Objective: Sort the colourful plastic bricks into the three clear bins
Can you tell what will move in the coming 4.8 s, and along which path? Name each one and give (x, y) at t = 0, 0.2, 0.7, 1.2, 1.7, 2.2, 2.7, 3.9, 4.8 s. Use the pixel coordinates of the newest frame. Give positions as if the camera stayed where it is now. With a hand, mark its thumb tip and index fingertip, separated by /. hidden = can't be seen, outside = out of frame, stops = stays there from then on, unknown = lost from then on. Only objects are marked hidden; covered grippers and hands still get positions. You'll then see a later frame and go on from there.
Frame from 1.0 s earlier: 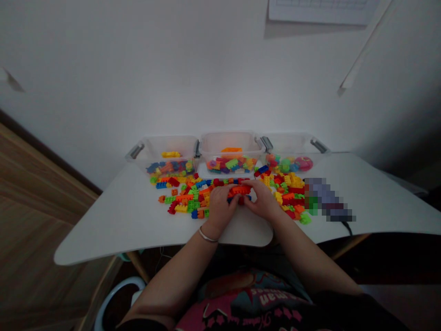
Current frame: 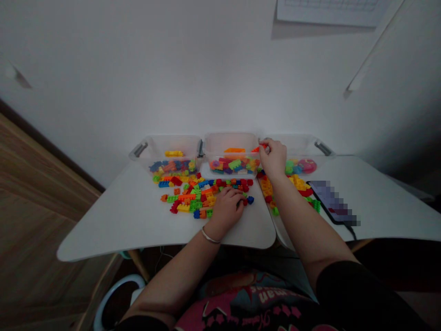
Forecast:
small blue brick: (250, 200) (250, 200) (250, 200) (253, 197) (254, 196) (274, 152) (265, 146) hidden hidden
right hand: (262, 146)/(260, 144) (262, 147)/(257, 147) (261, 173)/(258, 170) (250, 197)/(249, 193) (252, 197)/(251, 191) (272, 156)/(274, 152) (262, 149)/(263, 145) (256, 177)/(253, 175) (252, 188)/(247, 179)

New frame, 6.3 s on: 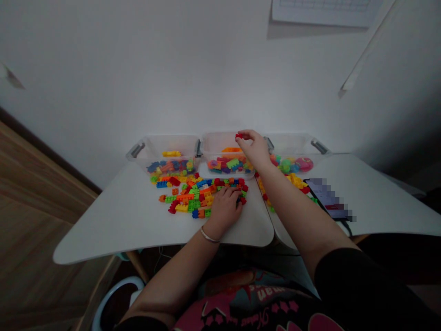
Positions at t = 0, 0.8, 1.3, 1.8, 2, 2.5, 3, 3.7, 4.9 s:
small red brick: (245, 188) (245, 188) (246, 187) (247, 188) (249, 186) (259, 162) (248, 131) (237, 143) hidden
right hand: (239, 137)/(238, 134) (245, 155)/(243, 147) (248, 190)/(244, 186) (248, 191)/(247, 189) (249, 189)/(248, 187) (258, 164)/(260, 160) (247, 132)/(249, 130) (236, 145)/(235, 145) (248, 187)/(239, 180)

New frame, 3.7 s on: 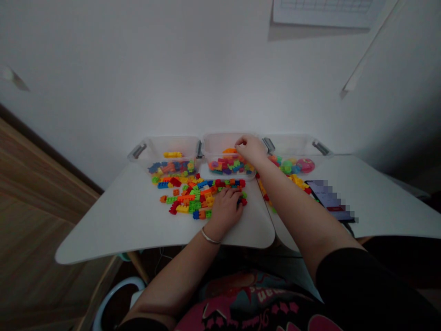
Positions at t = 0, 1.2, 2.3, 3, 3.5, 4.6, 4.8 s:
small red brick: (242, 183) (243, 184) (246, 183) (248, 130) (231, 145) hidden hidden
right hand: (237, 146)/(236, 146) (249, 188)/(240, 181) (248, 186)/(246, 183) (246, 132)/(248, 129) (231, 147)/(233, 144) (247, 186)/(238, 181) (245, 186)/(238, 181)

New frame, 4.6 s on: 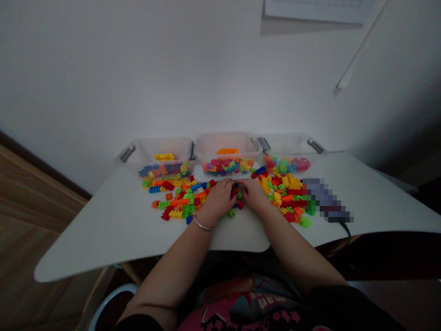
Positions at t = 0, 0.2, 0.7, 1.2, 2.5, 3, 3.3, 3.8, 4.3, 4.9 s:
small blue brick: (239, 185) (239, 185) (240, 185) (247, 179) (228, 148) hidden hidden hidden hidden hidden
right hand: (243, 188)/(234, 183) (241, 188)/(233, 183) (241, 189)/(240, 186) (245, 182)/(244, 174) (228, 149)/(227, 147) (234, 153)/(234, 142) (243, 185)/(235, 182) (243, 192)/(232, 186) (244, 191)/(239, 185) (246, 190)/(239, 184)

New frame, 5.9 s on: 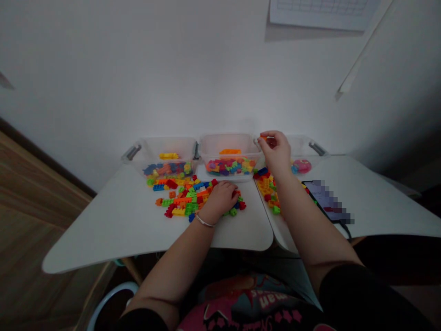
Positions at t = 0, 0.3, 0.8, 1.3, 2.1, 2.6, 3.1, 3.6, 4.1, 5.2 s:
small orange brick: (269, 140) (256, 140) hidden hidden hidden hidden hidden hidden hidden hidden
small red brick: (243, 206) (243, 206) (243, 206) (243, 206) (248, 198) (250, 197) (265, 160) (250, 143) hidden hidden
right hand: (259, 139)/(260, 137) (250, 141)/(248, 138) (247, 146)/(244, 144) (248, 178)/(245, 175) (244, 199)/(243, 193) (249, 197)/(244, 194) (265, 158)/(266, 156) (252, 141)/(251, 142) (250, 143)/(248, 143) (243, 198)/(238, 192)

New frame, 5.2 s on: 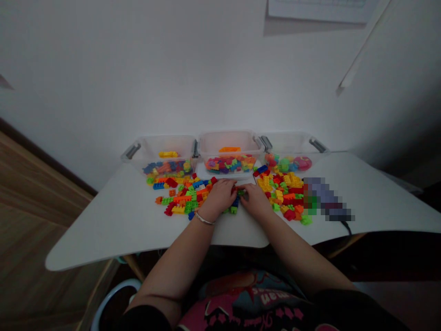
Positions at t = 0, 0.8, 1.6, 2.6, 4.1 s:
small light green brick: (242, 193) (257, 167) (248, 138) hidden hidden
small orange brick: hidden (239, 188) (239, 188) (238, 187) (256, 168)
right hand: (242, 196)/(237, 190) (252, 169)/(257, 166) (248, 140)/(248, 139) (242, 187)/(237, 180) (254, 170)/(256, 164)

